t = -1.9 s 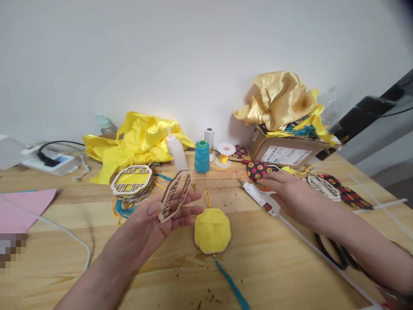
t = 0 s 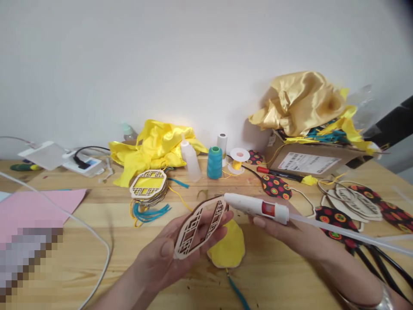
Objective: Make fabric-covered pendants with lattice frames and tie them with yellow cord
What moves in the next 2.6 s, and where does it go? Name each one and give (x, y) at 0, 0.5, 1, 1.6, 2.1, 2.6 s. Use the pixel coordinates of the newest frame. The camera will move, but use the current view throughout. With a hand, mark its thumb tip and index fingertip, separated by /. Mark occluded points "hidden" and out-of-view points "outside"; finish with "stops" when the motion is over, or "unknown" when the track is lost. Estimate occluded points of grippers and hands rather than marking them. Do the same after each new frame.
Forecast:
wooden lattice frame: (200, 226) (194, 209) (190, 196) (204, 204) stops
white hot glue gun: (257, 208) (279, 191) (264, 213) (261, 217) (253, 220) (252, 220)
right hand: (252, 219)/(243, 212) (268, 198)/(268, 200) (256, 223)/(271, 227) (254, 231)/(271, 233) (247, 235)/(266, 237) (244, 233)/(261, 235)

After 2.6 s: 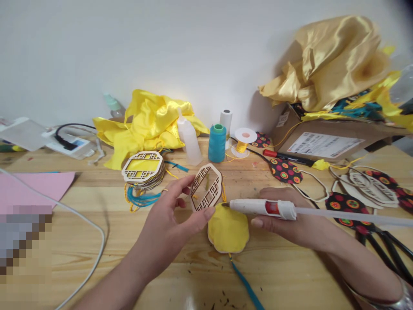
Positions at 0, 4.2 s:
white hot glue gun: (263, 208) (280, 232)
right hand: (249, 220)/(268, 222) (280, 264)/(296, 249)

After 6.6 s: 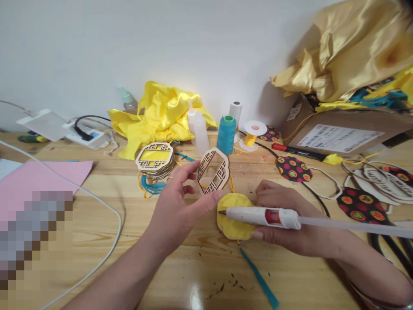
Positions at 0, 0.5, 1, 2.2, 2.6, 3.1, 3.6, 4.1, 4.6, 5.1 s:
wooden lattice frame: (213, 171) (214, 173) hidden (238, 206) (238, 214) stops
white hot glue gun: (263, 217) (265, 223) (263, 217) (365, 167) (350, 169) (343, 175) stops
right hand: (251, 237)/(270, 230) (253, 243)/(272, 236) (252, 236)/(270, 232) (404, 172)/(358, 186) (382, 174)/(341, 187) (376, 182)/(325, 180) (378, 183)/(330, 181) (377, 185)/(323, 171) (379, 185)/(329, 183) (373, 183)/(323, 177)

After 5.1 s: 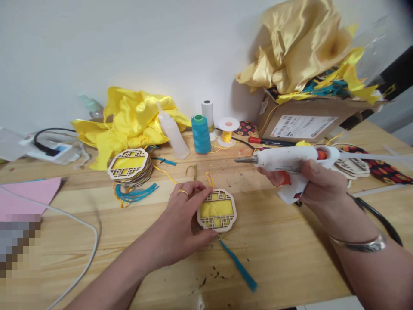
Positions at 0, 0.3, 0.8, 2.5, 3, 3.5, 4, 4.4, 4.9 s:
wooden lattice frame: (216, 210) (216, 210) (216, 211) (208, 216) (208, 216) (208, 216) (214, 213) stops
yellow fabric pendant with teal tassel: (216, 211) (216, 211) (216, 211) hidden (208, 216) (208, 216) (214, 213) stops
white hot glue gun: (288, 161) (262, 167) (250, 178) (270, 173) stops
left hand: (214, 228)/(216, 192) (213, 229)/(216, 193) (211, 229)/(217, 193) (198, 251)/(204, 255) (148, 190)/(165, 186) (163, 173)/(173, 170) (212, 238)/(208, 187) (211, 241)/(209, 190) (213, 237)/(213, 193)
right hand: (308, 165)/(276, 165) (251, 178)/(258, 173) (258, 184)/(252, 179) (203, 293)/(198, 193) unknown

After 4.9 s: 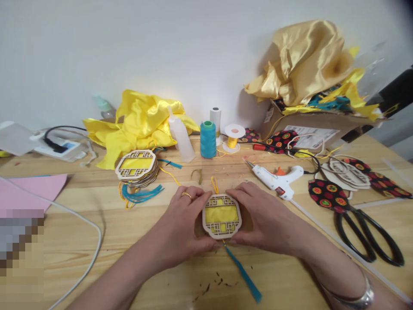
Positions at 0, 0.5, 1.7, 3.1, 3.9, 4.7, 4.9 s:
left hand: (218, 242)/(219, 198) (219, 241)/(218, 199) (217, 249)/(217, 197) (216, 236)/(213, 182) (216, 227)/(223, 186) (215, 212)/(223, 200) (216, 212)/(224, 206)
right hand: (231, 237)/(224, 200) (232, 237)/(224, 203) (232, 238)/(223, 202) (232, 237)/(222, 188) (237, 196)/(234, 206) (241, 199)/(240, 205) (239, 199)/(238, 206)

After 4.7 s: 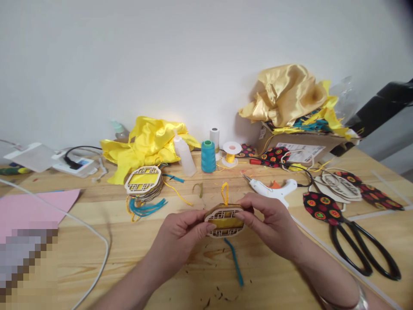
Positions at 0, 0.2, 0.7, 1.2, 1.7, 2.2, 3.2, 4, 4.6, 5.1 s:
wooden lattice frame: (225, 221) (226, 225) (225, 226) (218, 216) (219, 215) (220, 209) (217, 203) (137, 176) stops
yellow fabric pendant with teal tassel: (225, 222) (226, 226) (225, 226) (218, 216) (219, 215) (220, 209) (217, 203) (137, 177) stops
left hand: (215, 223)/(222, 212) (216, 223)/(224, 218) (218, 220)/(224, 221) (209, 210)/(215, 211) (209, 211)/(216, 210) (207, 209)/(216, 205) (204, 212)/(209, 207) (129, 187)/(129, 185) (130, 186)/(130, 186) unknown
right hand: (238, 211)/(238, 217) (236, 211)/(236, 218) (231, 209)/(231, 218) (232, 212)/(235, 223) (231, 211)/(237, 221) (233, 206)/(238, 216) (235, 203)/(231, 210) (234, 205)/(228, 208) (234, 211)/(228, 208) (231, 221)/(228, 224)

